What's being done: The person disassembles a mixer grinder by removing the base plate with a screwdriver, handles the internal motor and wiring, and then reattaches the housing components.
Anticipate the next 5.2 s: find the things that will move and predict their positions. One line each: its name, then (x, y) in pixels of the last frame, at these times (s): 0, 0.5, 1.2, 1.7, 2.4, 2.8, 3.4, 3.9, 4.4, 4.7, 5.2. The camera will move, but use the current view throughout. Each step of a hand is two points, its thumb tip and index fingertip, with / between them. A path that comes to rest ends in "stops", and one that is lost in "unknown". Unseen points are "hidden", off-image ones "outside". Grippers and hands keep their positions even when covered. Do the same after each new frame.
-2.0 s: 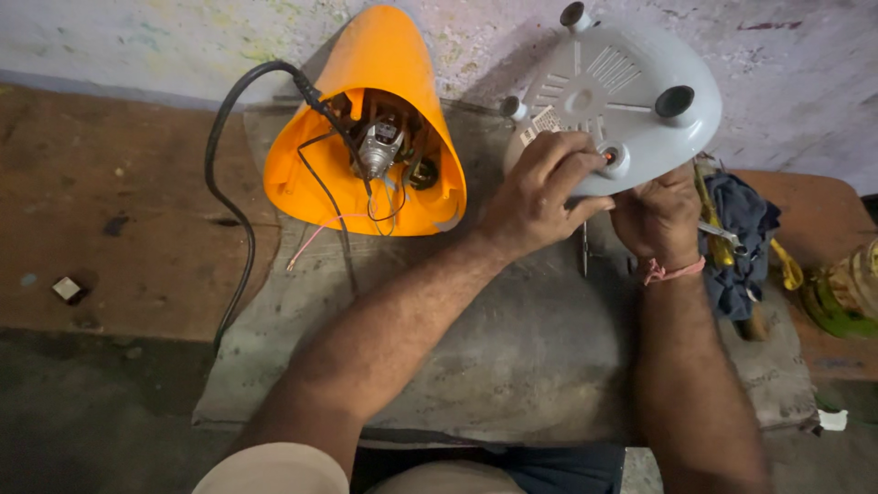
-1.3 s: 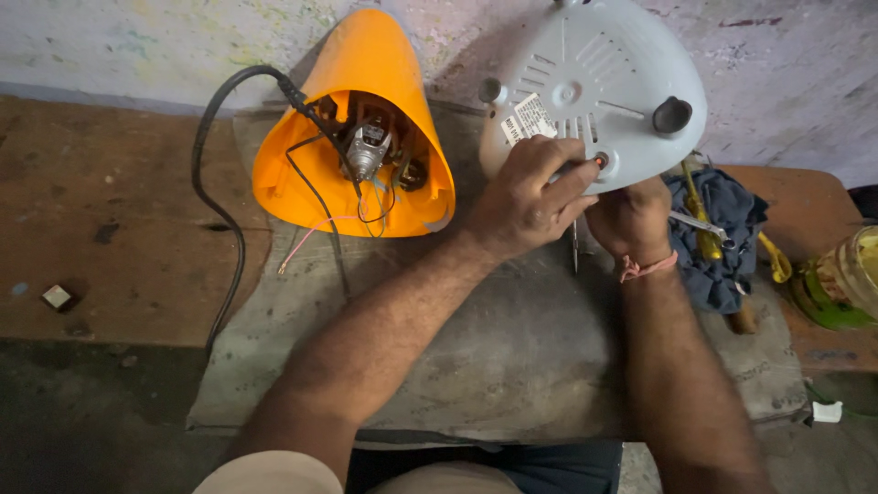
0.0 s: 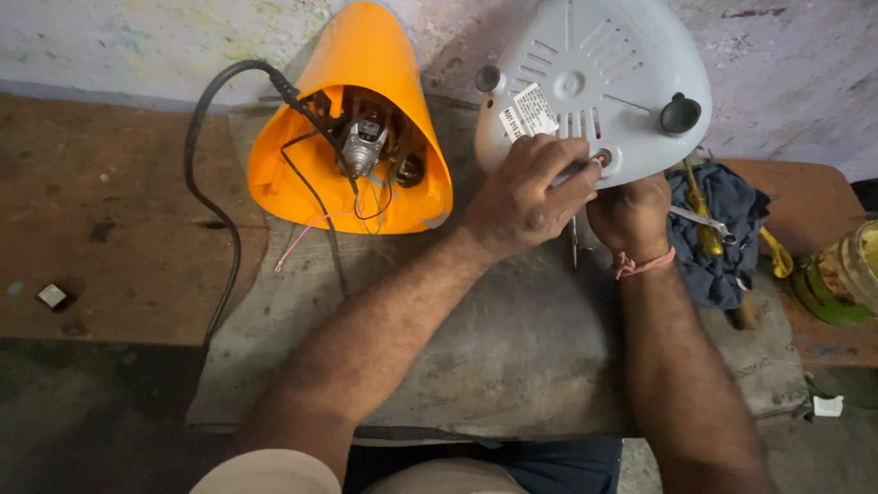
grey plastic base plate: (595, 85) (595, 87) (590, 84) (594, 83) (592, 97) (594, 101) (594, 102) (594, 103) (569, 108) (574, 118) (574, 119)
left hand: (594, 200)/(596, 174) (592, 203)/(595, 171) (593, 204)/(593, 168) (598, 194)/(581, 157) (599, 203)/(586, 160) (601, 207)/(592, 162) (603, 208)/(593, 164) (603, 208)/(594, 165) (578, 197)/(580, 162) (569, 210)/(585, 174) (568, 210)/(588, 166)
right hand: (621, 154)/(611, 130) (623, 157)/(605, 132) (619, 157)/(598, 139) (596, 169)/(606, 142) (628, 174)/(613, 163) (634, 170)/(609, 145) (627, 170)/(612, 153) (632, 165)/(607, 153) (715, 133)/(658, 103) (666, 145)/(641, 113) (662, 149)/(647, 115)

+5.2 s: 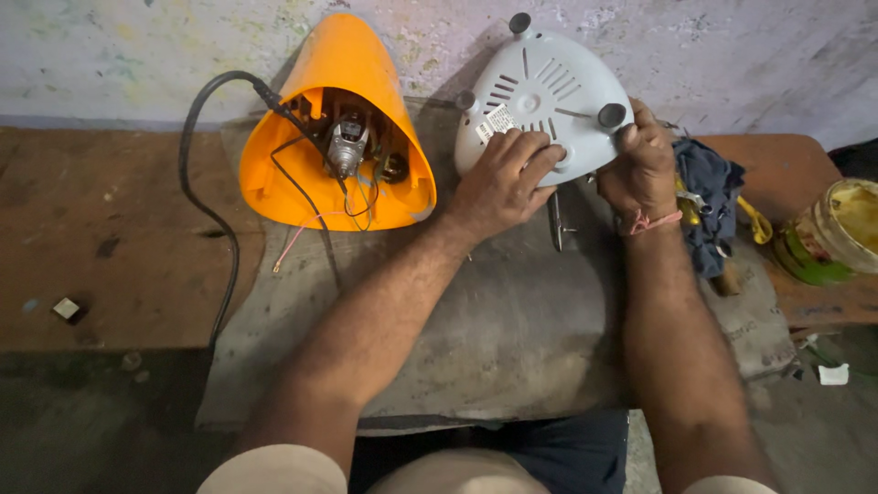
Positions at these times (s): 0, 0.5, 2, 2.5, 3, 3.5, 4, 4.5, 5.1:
grey plastic base plate: (546, 107) (543, 109) (546, 113) (628, 163) (630, 109) (640, 101) (628, 108) (609, 120) (594, 119)
orange mixer grinder body with motor: (340, 130) (340, 130) (340, 130) (340, 130) (365, 139) (403, 155) (408, 158) (400, 143) (400, 143)
left hand: (550, 195)/(562, 151) (553, 195)/(565, 156) (560, 193)/(562, 154) (576, 211)/(576, 163) (394, 155)/(402, 113) (443, 97)/(435, 92) (462, 115)/(463, 102) (445, 292)/(461, 281) (511, 200)/(514, 184)
right hand: (632, 128)/(616, 98) (628, 127)/(618, 100) (640, 135)/(611, 100) (644, 132)/(644, 101) (657, 114)/(660, 102) (672, 114)/(677, 93) (689, 108)/(687, 92) (675, 112)/(674, 104) (655, 114)/(651, 113)

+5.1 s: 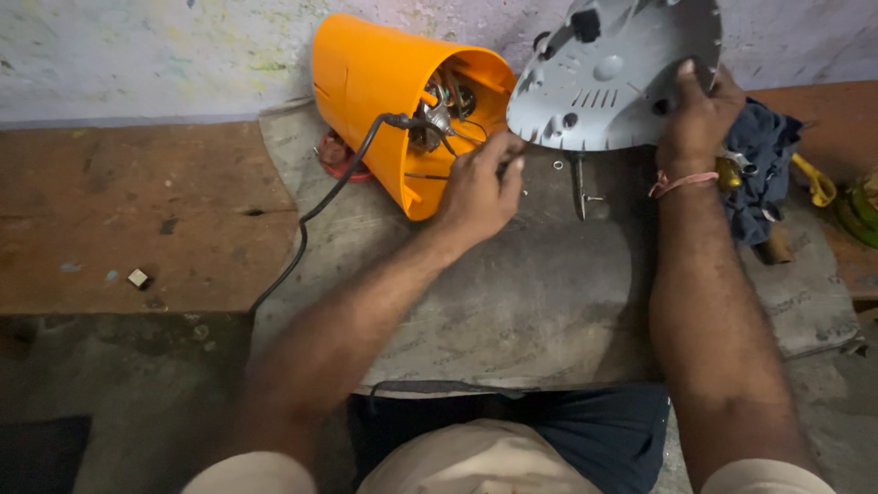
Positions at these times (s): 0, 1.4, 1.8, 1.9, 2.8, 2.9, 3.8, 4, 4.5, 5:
grey plastic base plate: (617, 77) (632, 69) (691, 59) (692, 56) (682, 55) (682, 56) (677, 65) (688, 91) (623, 127) (613, 149)
orange mixer grinder body with motor: (407, 110) (413, 107) (432, 108) (452, 95) (476, 98) (481, 95) (471, 105) stops
left hand: (518, 160)/(522, 144) (408, 188)/(355, 137) (412, 192)/(381, 141) (416, 186)/(385, 132) (415, 146)/(405, 92) (415, 140)/(406, 96) (456, 220)/(458, 204) (468, 211)/(490, 201) (519, 172)/(521, 159) (520, 182)/(520, 175)
right hand: (684, 65)/(681, 64) (704, 58)/(697, 55) (752, 58)/(754, 40) (753, 57)/(751, 41) (732, 45)/(718, 38) (734, 51)/(721, 33) (753, 53)/(746, 37) (741, 76)/(734, 58) (683, 102)/(677, 90) (687, 146)/(696, 157)

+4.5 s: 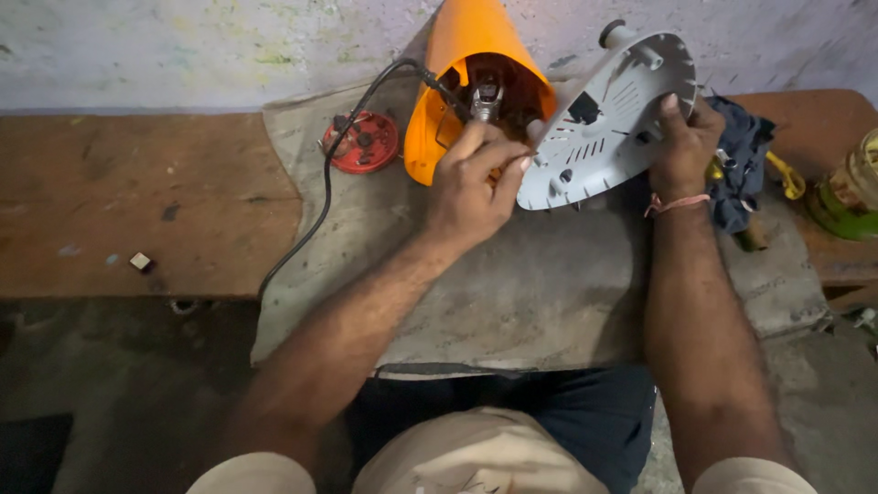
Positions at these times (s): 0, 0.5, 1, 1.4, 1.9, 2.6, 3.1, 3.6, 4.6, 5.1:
grey plastic base plate: (610, 123) (602, 143) (603, 162) (606, 169) (608, 173) (601, 172) (600, 175) (596, 176) (583, 179) (583, 178)
left hand: (521, 160)/(523, 147) (517, 172)/(517, 164) (532, 162)/(529, 140) (526, 158)/(520, 153) (523, 162)/(524, 144) (523, 158)/(524, 143) (524, 160)/(524, 151) (526, 162)/(525, 151) (520, 164)/(523, 154) (521, 167)/(524, 158)
right hand: (667, 101)/(660, 90) (671, 142)/(678, 152) (658, 188)/(687, 169) (667, 206)/(691, 180) (672, 211)/(690, 181) (666, 214)/(681, 183) (665, 211)/(677, 189) (629, 206)/(663, 164) (648, 183)/(619, 127) (650, 184)/(620, 125)

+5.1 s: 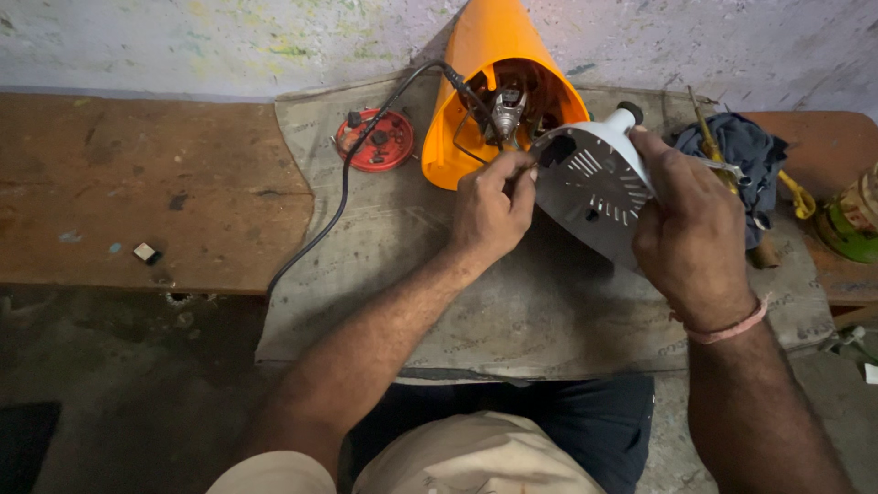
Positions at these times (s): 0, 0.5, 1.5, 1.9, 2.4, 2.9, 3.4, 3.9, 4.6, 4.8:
grey plastic base plate: (595, 187) (595, 189) (589, 200) (588, 195) (619, 171) (638, 149) (614, 156) (589, 175) (560, 176) (556, 176)
left hand: (531, 173)/(533, 164) (531, 172)/(532, 163) (526, 175)/(513, 176) (531, 170)/(524, 155) (499, 224)/(507, 208) (519, 233)/(535, 209) (557, 216)/(568, 211) (525, 203)/(536, 195) (513, 194)/(514, 182) (510, 195)/(511, 186)
right hand: (662, 196)/(635, 136) (664, 191)/(637, 137) (638, 206)/(624, 160) (637, 201)/(627, 151) (692, 189)/(676, 138) (718, 154)/(704, 117) (685, 167)/(677, 126) (654, 182)/(638, 141) (606, 202)/(603, 157) (603, 202)/(597, 156)

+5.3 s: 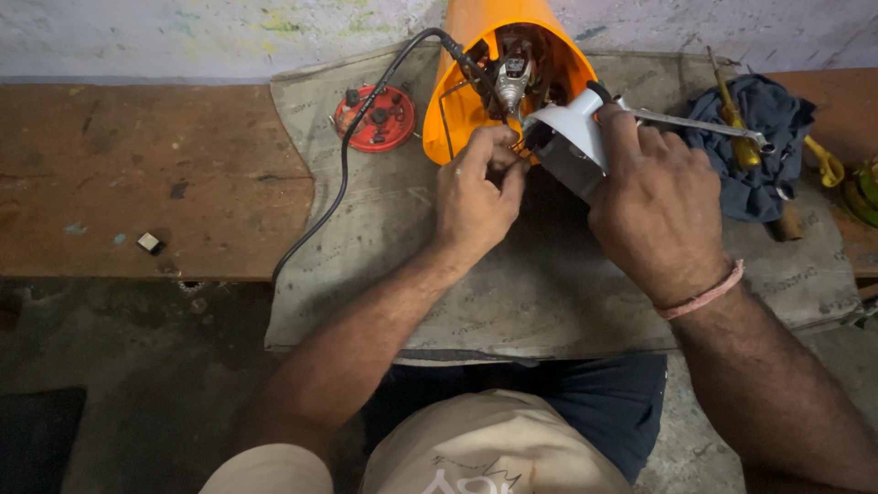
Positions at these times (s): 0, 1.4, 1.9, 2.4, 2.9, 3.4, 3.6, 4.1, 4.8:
grey plastic base plate: (569, 143) (569, 144) (571, 144) (567, 145) (560, 170) (549, 202) (555, 192) (597, 188) (556, 224)
left hand: (521, 163)/(511, 135) (527, 159)/(514, 139) (523, 155)/(516, 133) (527, 157)/(521, 127) (567, 217)/(569, 195) (501, 224)/(510, 188) (487, 226)/(501, 186) (469, 205)/(477, 185) (465, 137)/(486, 156)
right hand: (622, 170)/(618, 116) (616, 166)/(617, 140) (607, 188)/(611, 130) (603, 192)/(610, 132) (570, 228)/(606, 134) (600, 224)/(640, 170) (630, 197)/(674, 151) (663, 231)/(671, 188) (625, 252)/(619, 227)

